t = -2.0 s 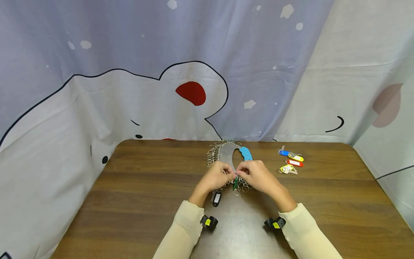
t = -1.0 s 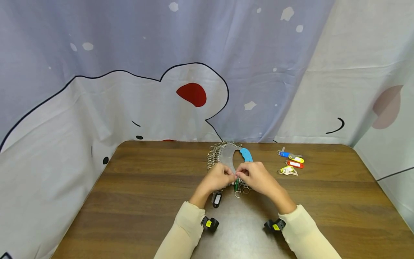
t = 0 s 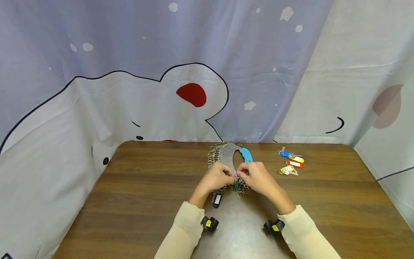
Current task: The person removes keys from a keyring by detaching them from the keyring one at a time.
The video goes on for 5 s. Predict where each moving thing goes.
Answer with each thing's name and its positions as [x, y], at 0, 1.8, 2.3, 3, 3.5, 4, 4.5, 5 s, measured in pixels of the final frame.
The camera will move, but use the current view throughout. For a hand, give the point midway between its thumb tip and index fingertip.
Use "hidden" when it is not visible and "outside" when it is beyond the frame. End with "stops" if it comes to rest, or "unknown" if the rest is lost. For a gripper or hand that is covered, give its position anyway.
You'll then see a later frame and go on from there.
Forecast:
key with green tag: [236, 185] [247, 165] [249, 165] [255, 157] [274, 156] [285, 165] [298, 173] [302, 176]
left hand: [232, 179] [233, 192] [235, 193] [236, 172] [226, 168] [220, 174] [218, 182] [214, 185]
right hand: [234, 172] [246, 158] [248, 157] [255, 150] [273, 149] [286, 158] [297, 166] [295, 168]

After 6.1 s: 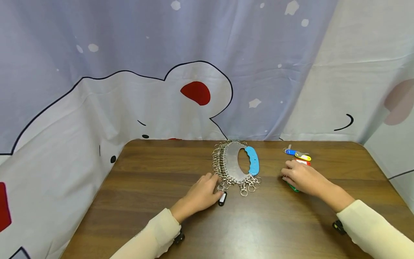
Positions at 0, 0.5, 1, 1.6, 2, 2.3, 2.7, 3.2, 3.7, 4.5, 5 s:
key with black tag: [223, 199] [224, 199] [227, 199] [230, 201] [232, 201] [235, 199] [237, 203] [237, 199] [235, 191] [238, 189] [237, 188]
left hand: [219, 186] [221, 188] [222, 192] [224, 193] [226, 189] [225, 188] [227, 187] [227, 185] [230, 180] [233, 177] [234, 178]
right hand: [280, 177] [261, 180] unknown

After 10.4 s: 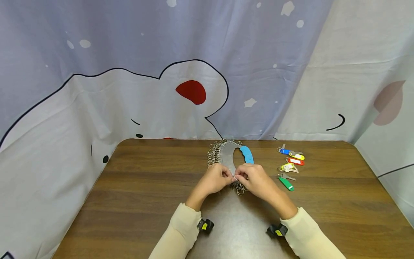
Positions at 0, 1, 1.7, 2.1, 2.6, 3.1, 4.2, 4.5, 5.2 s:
key with black tag: [235, 185] [235, 185] [233, 187] [233, 186] [237, 182] [243, 171] [258, 159] [268, 156] [292, 167]
left hand: [230, 179] [229, 180] [229, 181] [229, 181] [228, 185] [226, 192] [228, 176] [224, 173] [216, 177]
right hand: [233, 175] [232, 176] [232, 176] [232, 176] [236, 172] [243, 164] [261, 153] [271, 151] [291, 163]

